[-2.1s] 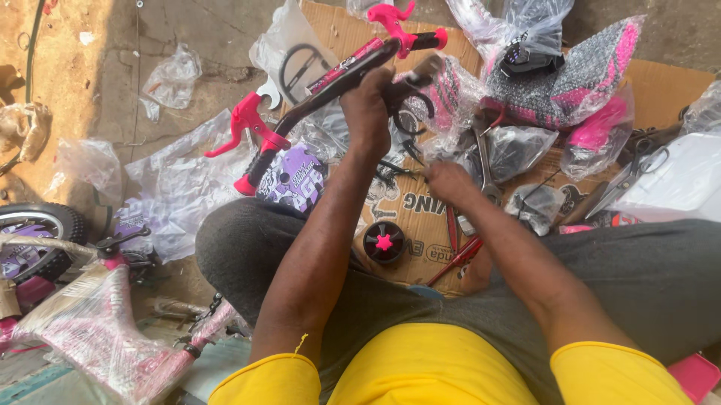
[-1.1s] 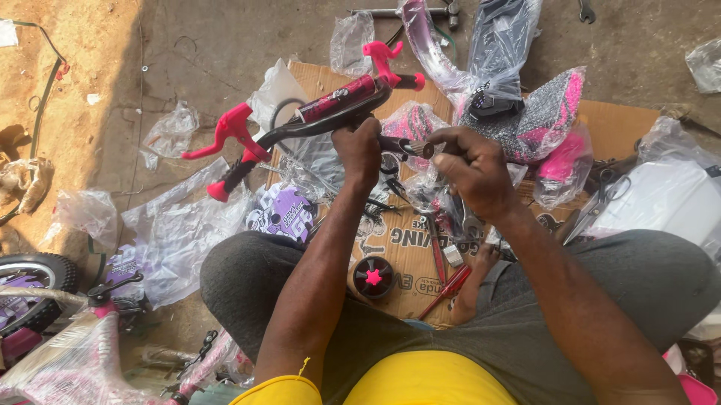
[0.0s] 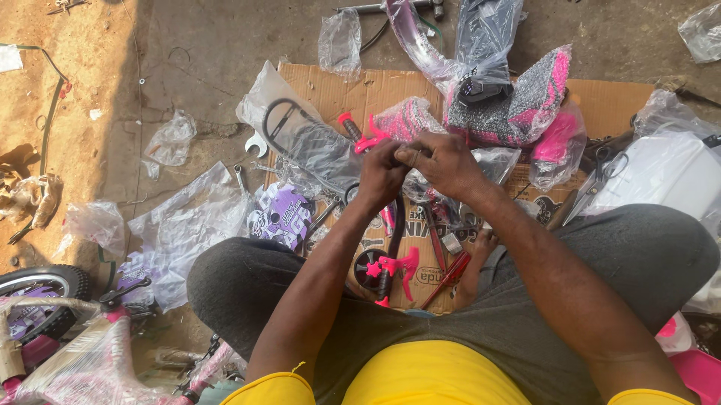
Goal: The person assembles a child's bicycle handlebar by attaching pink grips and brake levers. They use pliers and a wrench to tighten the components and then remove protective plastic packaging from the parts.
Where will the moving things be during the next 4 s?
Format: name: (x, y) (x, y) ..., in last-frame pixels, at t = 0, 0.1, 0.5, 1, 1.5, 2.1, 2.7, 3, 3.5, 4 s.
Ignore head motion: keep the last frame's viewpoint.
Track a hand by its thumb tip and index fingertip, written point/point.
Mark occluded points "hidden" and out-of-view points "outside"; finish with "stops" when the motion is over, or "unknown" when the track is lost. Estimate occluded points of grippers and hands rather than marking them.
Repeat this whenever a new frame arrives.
black handlebar with pink grips and brake levers: (389, 208) (384, 208) (385, 206) (386, 202) (385, 198) (385, 187) (385, 185) stops
left hand: (411, 157)/(407, 152) (410, 169)/(401, 170) (423, 176)/(411, 176) (431, 190)/(433, 180) (426, 189)/(425, 184) (438, 177)/(427, 177) (441, 184)/(426, 185) (440, 187)/(430, 187) (437, 177)/(436, 176) (435, 169)/(431, 172)
right hand: (402, 152)/(411, 151) (420, 142)/(420, 147) (424, 159)/(414, 148) (427, 159)/(412, 145) (433, 157)/(420, 156) (426, 150)/(415, 152) (404, 169)/(397, 178) (415, 164)/(410, 170) (431, 157)/(418, 154) (429, 157)/(420, 156)

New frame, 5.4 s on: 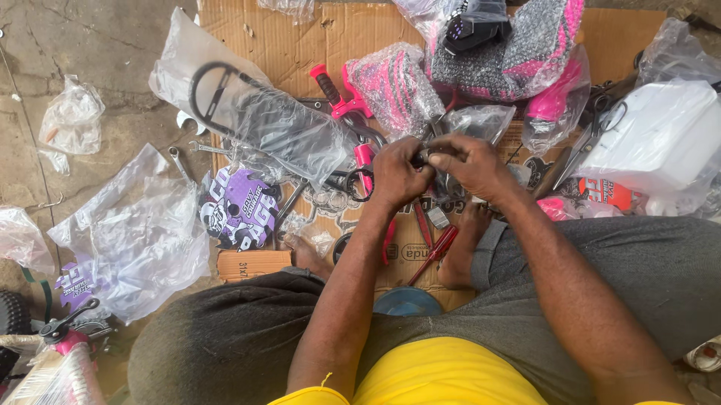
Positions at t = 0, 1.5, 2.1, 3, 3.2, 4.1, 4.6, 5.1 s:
left hand: (433, 161)/(417, 157) (440, 158)/(431, 144) (444, 153)/(433, 147) (414, 117)/(428, 141) (416, 118)/(431, 137) (423, 114)/(438, 134) (409, 90)/(426, 108) (402, 95)/(430, 126)
right hand: (435, 160)/(432, 147) (447, 125)/(445, 125) (455, 122)/(453, 107) (439, 115)/(419, 118) (442, 114)/(414, 117) (424, 86)/(403, 128) (413, 76)/(398, 103) (429, 143)/(436, 121)

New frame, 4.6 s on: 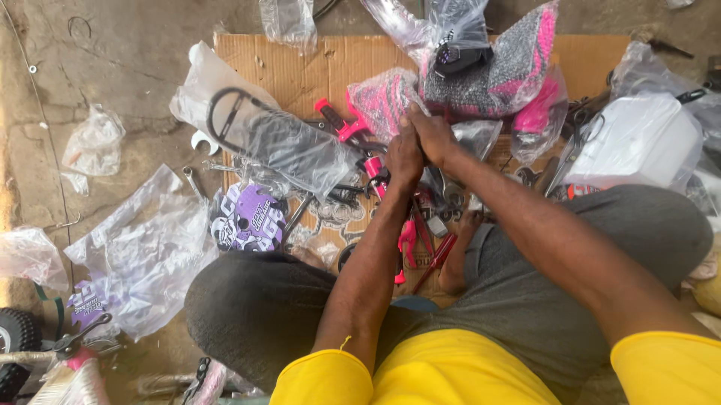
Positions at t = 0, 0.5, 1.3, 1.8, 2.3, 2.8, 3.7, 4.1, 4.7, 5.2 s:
large open-ended steel wrench: (446, 176) (446, 176) (447, 165) (447, 158) (458, 142) (463, 149) (457, 166) (459, 165) (439, 173) (446, 167)
left hand: (406, 107)/(421, 124) (399, 112)/(426, 140) (408, 119)/(433, 140) (396, 115)/(427, 136) (381, 115)/(402, 117) (370, 145)/(362, 157) (385, 140)/(392, 160) (377, 133)/(390, 155) (374, 126)/(388, 149) (372, 134)/(387, 145)
right hand: (408, 95)/(396, 120) (426, 154)/(432, 135) (433, 157)/(442, 142) (433, 163)/(433, 170) (458, 172)/(461, 143) (456, 170)/(450, 163) (465, 189)/(464, 170) (464, 184)/(465, 175) (453, 188)/(452, 178) (453, 182)/(456, 171)

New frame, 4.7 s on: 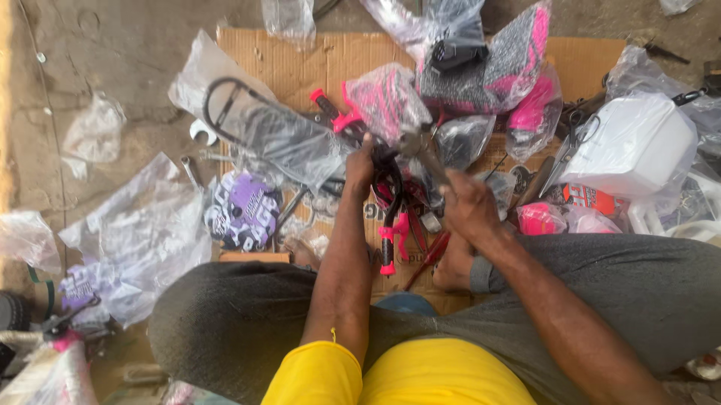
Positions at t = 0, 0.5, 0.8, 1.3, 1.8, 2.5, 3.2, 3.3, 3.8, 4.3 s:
black handlebar with pink grips and brake levers: (382, 171) (381, 174) (382, 173) (381, 172) (381, 173) (380, 172) (385, 177) (394, 167) (371, 159) (365, 165)
large open-ended steel wrench: (430, 164) (438, 158) (456, 153) (420, 171) (416, 169) (430, 160) (442, 138) stops
left hand: (370, 121)/(384, 145) (367, 129)/(383, 141) (365, 124)/(385, 141) (360, 123)/(381, 137) (349, 120)/(383, 138) (348, 123)/(373, 141) (415, 122)/(405, 123) (386, 99)/(383, 106) (243, 101)/(289, 96) (256, 135)/(290, 120)
right hand: (446, 184)/(446, 173) (446, 177)/(450, 167) (451, 177)/(457, 161) (432, 184)/(433, 173) (429, 183)/(425, 166) (424, 170)/(428, 171) (453, 112)/(451, 105) (475, 97)/(475, 93) (406, 129)/(390, 144) (364, 148)/(361, 148)

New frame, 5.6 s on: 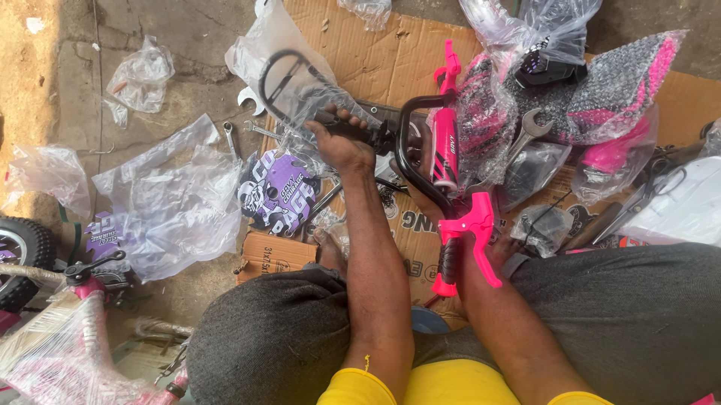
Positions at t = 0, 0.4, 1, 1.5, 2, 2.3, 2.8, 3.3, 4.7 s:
black handlebar with pink grips and brake levers: (410, 149) (399, 149) (398, 150) (389, 149) (385, 147) (381, 148) (384, 153) (386, 150) (378, 153)
left hand: (283, 109)/(324, 83) (271, 112)/(318, 84) (270, 112)/(319, 91) (280, 95)/(312, 86) (273, 105)/(302, 83) (272, 108)/(302, 86) (276, 118)/(303, 96) (277, 118)/(303, 96) (271, 116)/(302, 100)
right hand: (404, 142)/(405, 141) (395, 140)/(396, 137) (387, 141)/(389, 135) (386, 146)/(388, 138) (385, 144)/(382, 137) (383, 145)/(383, 136) (382, 148)/(382, 137) (393, 133)/(376, 139) (386, 146)/(391, 137)

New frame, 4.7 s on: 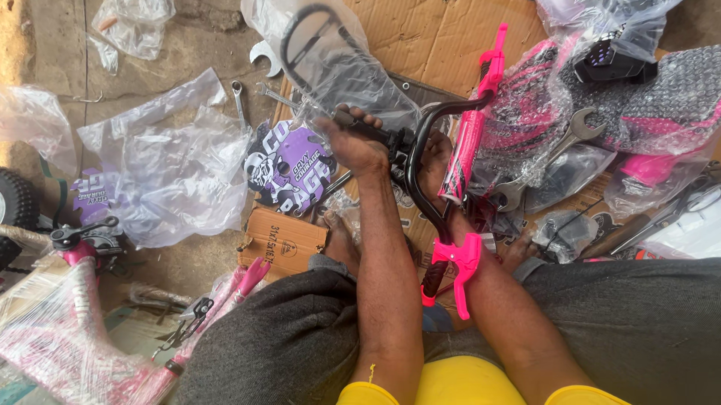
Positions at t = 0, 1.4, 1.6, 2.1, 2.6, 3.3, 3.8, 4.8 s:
black handlebar with pink grips and brake levers: (424, 155) (443, 132) (441, 107) (476, 152) stops
small pink part in clear plastic bag: hidden (596, 272) (596, 272) (596, 272) (587, 272) (544, 184) (469, 200) (449, 146)
left hand: (295, 89)/(332, 73) (289, 95)/(300, 86) (331, 121)/(341, 106) (531, 177)/(526, 184) (554, 173)/(547, 180) (492, 192)/(498, 144) (439, 161)/(444, 154) (440, 94)/(427, 92)
right hand: (414, 131)/(421, 121) (541, 125)/(527, 122) (654, 150)/(638, 143) (527, 159)/(525, 159) (596, 256)/(607, 259) (559, 163)/(560, 165) (466, 158)/(473, 146) (448, 207)/(453, 200)

